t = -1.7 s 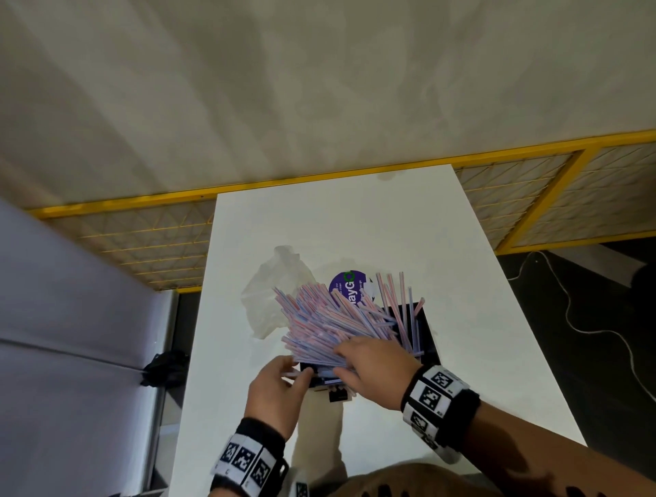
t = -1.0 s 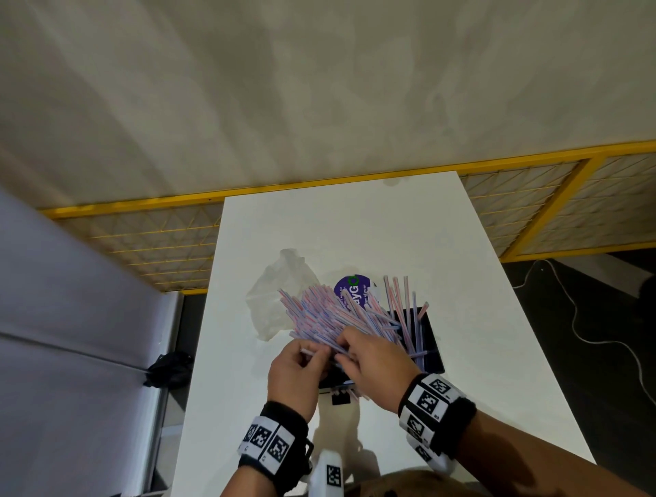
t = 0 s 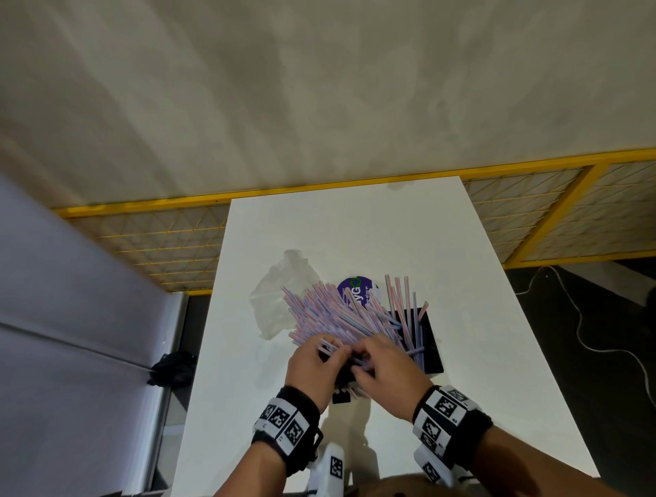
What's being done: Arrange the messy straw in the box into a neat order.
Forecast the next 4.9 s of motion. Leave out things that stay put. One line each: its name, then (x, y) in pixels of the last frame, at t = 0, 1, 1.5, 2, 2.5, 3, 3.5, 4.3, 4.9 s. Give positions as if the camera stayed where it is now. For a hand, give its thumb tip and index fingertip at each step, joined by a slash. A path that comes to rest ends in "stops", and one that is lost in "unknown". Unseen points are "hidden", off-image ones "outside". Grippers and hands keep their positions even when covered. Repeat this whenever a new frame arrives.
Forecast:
left hand: (346, 349)/(343, 351) (346, 319)/(340, 323) (337, 358)/(339, 353) (363, 366)/(356, 381) (363, 366)/(358, 376) (363, 367)/(362, 376) (363, 366)/(356, 377) (372, 371)/(368, 384) (368, 361)/(361, 392)
right hand: (353, 366)/(351, 350) (361, 348)/(363, 346) (372, 383)/(373, 365) (372, 408)/(402, 383) (374, 403)/(399, 378) (379, 406)/(394, 383) (371, 393)/(387, 374) (379, 405)/(399, 385) (382, 406)/(393, 386)

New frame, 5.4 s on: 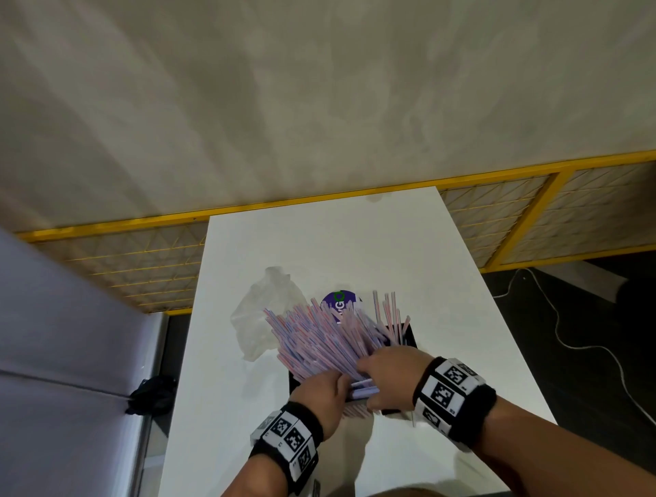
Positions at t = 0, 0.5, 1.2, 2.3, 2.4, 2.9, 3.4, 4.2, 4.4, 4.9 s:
left hand: (347, 374)/(342, 394) (340, 388)/(344, 396) (336, 395)/(335, 403) (344, 392)/(349, 386) (344, 391)/(350, 383) (346, 394)/(359, 385) (346, 389)/(347, 394) (363, 396)/(361, 389) (379, 404)/(379, 381) (367, 376)/(364, 359)
right hand: (370, 394)/(371, 377) (363, 426)/(364, 402) (357, 431)/(367, 405) (357, 418)/(368, 392) (357, 420)/(372, 398) (362, 414)/(377, 398) (357, 420)/(374, 401) (386, 369)/(392, 369) (379, 381)/(376, 369) (379, 367)/(356, 352)

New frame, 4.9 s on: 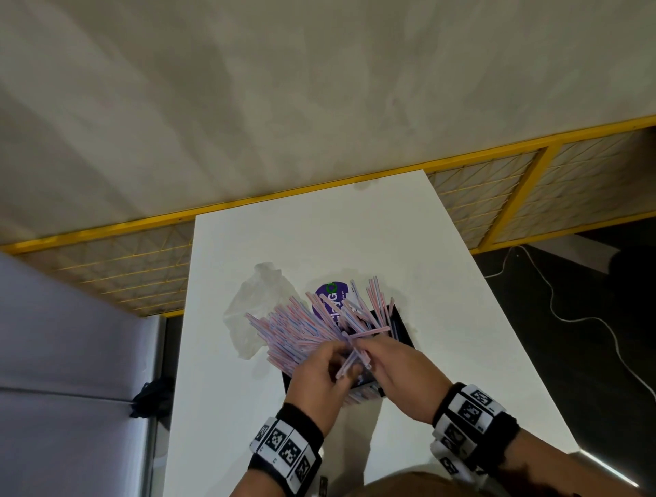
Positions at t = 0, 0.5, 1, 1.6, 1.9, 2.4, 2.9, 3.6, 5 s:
left hand: (359, 368)/(355, 351) (342, 354)/(348, 344) (325, 335)/(326, 331) (322, 391)/(322, 381) (342, 389)/(340, 384) (344, 387)/(351, 371) (346, 389)/(352, 378) (345, 386)/(350, 374) (370, 375)/(372, 368)
right hand: (370, 359)/(348, 345) (354, 356)/(328, 343) (343, 346)/(326, 337) (352, 382)/(356, 369) (358, 404)/(360, 379) (358, 418)/(381, 391) (359, 410)/(378, 381) (373, 364)/(371, 343) (418, 402)/(421, 403)

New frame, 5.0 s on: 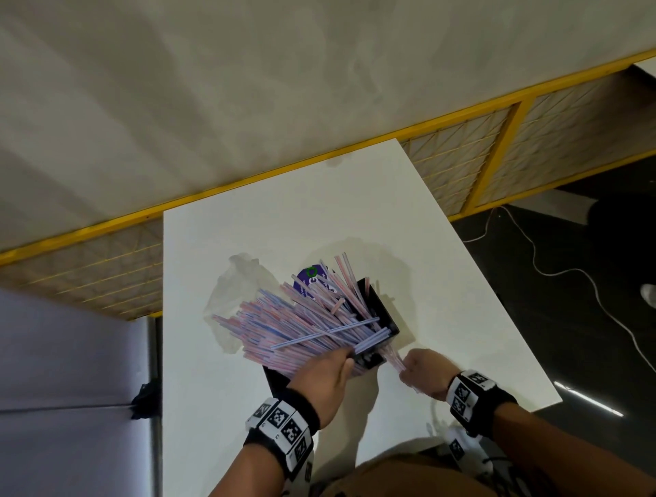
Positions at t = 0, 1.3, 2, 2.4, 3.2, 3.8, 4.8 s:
bunch of pink and blue straws: (302, 328) (301, 328) (288, 330) (291, 327) (290, 322) (290, 317) (296, 311)
left hand: (353, 357)/(356, 349) (338, 360)/(344, 347) (293, 366)/(276, 355) (295, 356)/(283, 370) (298, 338)/(288, 340) (319, 333)/(303, 334) (311, 319)/(312, 322)
right hand: (405, 375)/(408, 376) (435, 381)/(442, 385) (331, 350)/(329, 345) (328, 345)/(320, 330) (322, 340)/(323, 339) (328, 341)/(327, 333) (324, 344)/(318, 325)

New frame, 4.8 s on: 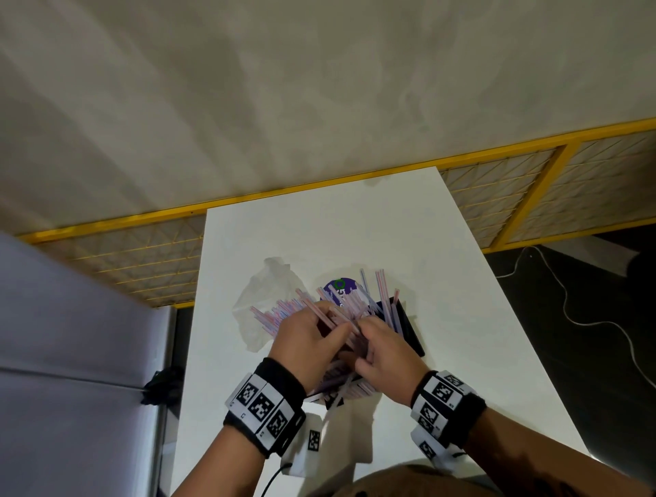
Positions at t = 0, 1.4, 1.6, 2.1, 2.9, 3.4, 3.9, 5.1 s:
bunch of pink and blue straws: (330, 318) (322, 328) (323, 329) (321, 329) (321, 336) (323, 330) stops
left hand: (345, 326)/(346, 329) (333, 375)/(336, 362) (341, 382)/(342, 366) (327, 374)/(331, 367) (322, 394)/(320, 382) (347, 382)/(343, 383) (347, 375)/(348, 382) (345, 373)/(347, 376)
right hand: (351, 354)/(348, 334) (354, 315)/(354, 320) (363, 301)/(362, 309) (361, 354)/(365, 356) (351, 409)/(354, 376) (357, 410)/(360, 381) (357, 409)/(365, 381) (363, 402)/(374, 377)

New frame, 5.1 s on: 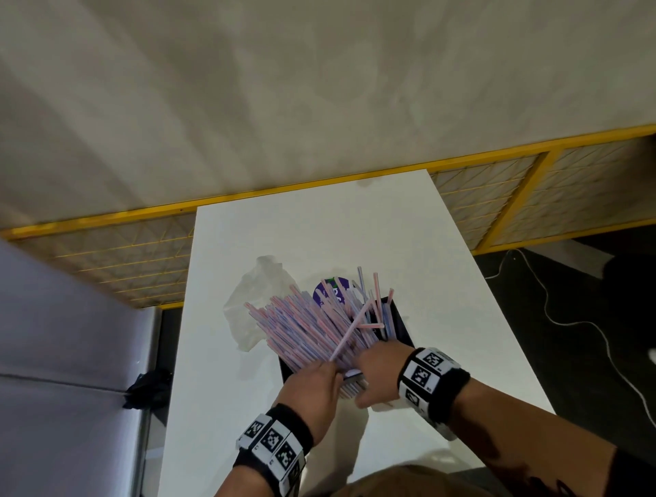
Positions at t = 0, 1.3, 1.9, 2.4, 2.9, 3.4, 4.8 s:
left hand: (339, 370)/(341, 373) (346, 371)/(344, 375) (366, 365)/(371, 358) (371, 362)/(374, 363) (371, 362)/(373, 366) (370, 361)/(370, 370) (368, 363)/(366, 370)
right hand: (357, 399)/(367, 375) (370, 388)/(378, 374) (432, 356)/(429, 351) (399, 380)/(406, 385) (409, 391)/(418, 399) (395, 379)/(404, 385) (405, 387)/(424, 395)

